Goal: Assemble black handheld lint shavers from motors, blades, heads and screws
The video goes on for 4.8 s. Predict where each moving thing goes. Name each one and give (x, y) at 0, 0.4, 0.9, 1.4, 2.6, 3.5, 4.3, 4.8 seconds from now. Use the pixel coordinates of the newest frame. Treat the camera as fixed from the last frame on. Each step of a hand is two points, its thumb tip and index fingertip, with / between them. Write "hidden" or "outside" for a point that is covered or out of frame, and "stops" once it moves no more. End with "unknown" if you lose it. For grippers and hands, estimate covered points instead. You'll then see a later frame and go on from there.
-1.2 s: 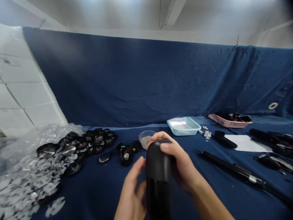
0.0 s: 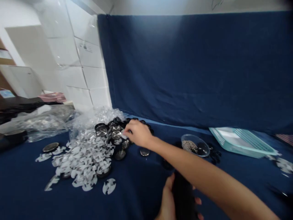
black lint shaver body: (184, 199) (190, 203) (191, 205) (189, 203) (188, 204) (187, 201) (185, 196) (181, 184)
white plastic blade rotor: (124, 133) (228, 149) (226, 178) (201, 176) (194, 175) (198, 179) (193, 175) (192, 170)
left hand: (177, 170)/(194, 179) (177, 173)/(206, 189) (180, 175)/(204, 189) (178, 175)/(198, 190) (175, 175)/(194, 188) (177, 175)/(193, 186) (177, 172)/(188, 181) (177, 170)/(177, 167)
right hand: (126, 133)/(127, 132) (231, 146)/(222, 137) (232, 170)/(230, 176) (212, 186)/(210, 188) (209, 194)/(197, 186) (205, 179)/(193, 173) (198, 173)/(195, 176) (200, 171)/(196, 171)

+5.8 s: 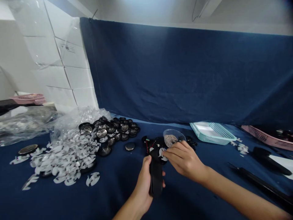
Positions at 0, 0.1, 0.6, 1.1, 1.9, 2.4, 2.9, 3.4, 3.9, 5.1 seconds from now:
left hand: (150, 156)/(157, 160) (150, 156)/(156, 160) (147, 155)/(152, 157) (149, 157)/(156, 159) (147, 157)/(156, 160) (150, 156)/(155, 159) (152, 157)/(160, 160) (150, 156)/(161, 159) (150, 156)/(161, 160) (152, 158)/(163, 163)
right hand: (169, 157)/(162, 154) (168, 157)/(162, 154) (165, 153)/(162, 153) (167, 157)/(161, 154) (165, 155)/(163, 149) (167, 155)/(165, 157) (168, 157)/(163, 154) (170, 155)/(164, 152) (171, 157)/(162, 147) (168, 157)/(164, 156)

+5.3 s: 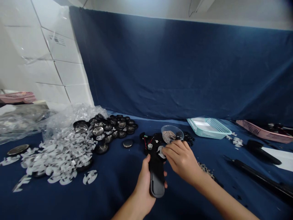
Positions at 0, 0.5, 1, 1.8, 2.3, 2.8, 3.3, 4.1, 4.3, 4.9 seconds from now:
left hand: (151, 154)/(162, 159) (151, 154)/(162, 160) (150, 155)/(155, 159) (149, 153)/(159, 157) (150, 154)/(160, 160) stops
right hand: (167, 153)/(162, 152) (166, 152)/(162, 151) (166, 152)/(165, 154) (172, 151)/(165, 139) (167, 151)/(162, 150) (166, 158)/(163, 144) (170, 158)/(165, 145) (166, 159)/(163, 151) (165, 160)/(162, 151) (171, 154)/(166, 153)

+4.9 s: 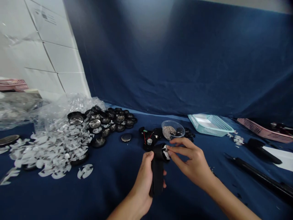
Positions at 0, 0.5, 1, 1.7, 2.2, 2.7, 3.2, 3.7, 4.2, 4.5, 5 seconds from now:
black lint shaver body: (158, 170) (158, 171) (155, 168) (158, 175) (159, 176) (159, 176) (159, 177) (159, 177) (154, 165) (154, 165) (157, 168)
white plastic blade rotor: (166, 153) (167, 154) (177, 146) (182, 171) (182, 171) (182, 171) (182, 171) (182, 171) (182, 171) (182, 159) (175, 153)
left hand: (152, 152)/(158, 156) (153, 152)/(160, 158) (150, 150)/(162, 155) (150, 152)/(168, 162) (152, 155)/(164, 159) (152, 155)/(164, 161) (152, 153)/(165, 158) (151, 154)/(167, 162) (146, 147)/(161, 158) (148, 147)/(161, 156) (152, 151)/(158, 152)
right hand: (172, 151)/(166, 149) (172, 154)/(169, 154) (183, 150)/(180, 150) (178, 162)/(175, 156) (172, 158)/(169, 161) (173, 158)/(171, 161) (173, 158)/(169, 159) (174, 159)/(171, 156) (178, 178)/(171, 160) (183, 163)/(176, 153) (178, 164)/(174, 145)

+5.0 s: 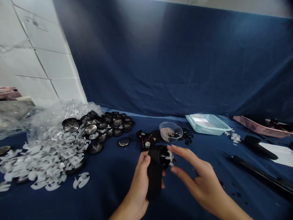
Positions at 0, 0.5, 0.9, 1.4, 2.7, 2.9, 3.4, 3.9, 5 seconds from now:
black lint shaver body: (156, 172) (156, 173) (157, 175) (157, 175) (159, 176) (162, 179) (196, 192) (215, 186) (210, 186)
white plastic blade rotor: (170, 159) (167, 157) (167, 158) (167, 160) (167, 155) (168, 157) (222, 175) (253, 172) (222, 158)
left hand: (150, 155)/(157, 155) (150, 156)/(156, 158) (150, 157)/(157, 158) (151, 157)/(158, 159) (153, 156)/(166, 164) (156, 159)/(168, 164) (184, 164)/(179, 161) (210, 165)/(211, 167) (200, 156)/(209, 141)
right hand: (177, 167)/(171, 148) (171, 166)/(168, 155) (177, 163)/(169, 158) (178, 163)/(170, 159) (178, 159)/(175, 149) (178, 169)/(178, 149) (193, 178)/(186, 165) (227, 165)/(206, 150) (214, 158)/(191, 162)

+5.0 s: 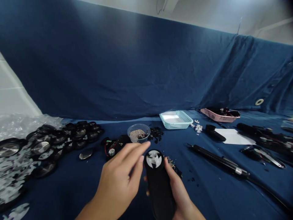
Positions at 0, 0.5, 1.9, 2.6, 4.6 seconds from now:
black lint shaver body: (159, 185) (150, 185) (137, 191) (135, 190) (124, 189)
white plastic blade rotor: (154, 159) (143, 163) (142, 170) (142, 170) (128, 193)
round black cap with metal mesh: (87, 154) (87, 154) (87, 154) (87, 154) (74, 161)
left hand: (141, 160)/(148, 144) (136, 162)/(152, 162) (134, 168)/(140, 165) (132, 168)/(137, 164) (125, 173)/(131, 171)
right hand: (163, 157)/(147, 165) (154, 163)/(151, 161) (149, 175)/(142, 157) (147, 180)/(144, 168) (65, 169)/(69, 159)

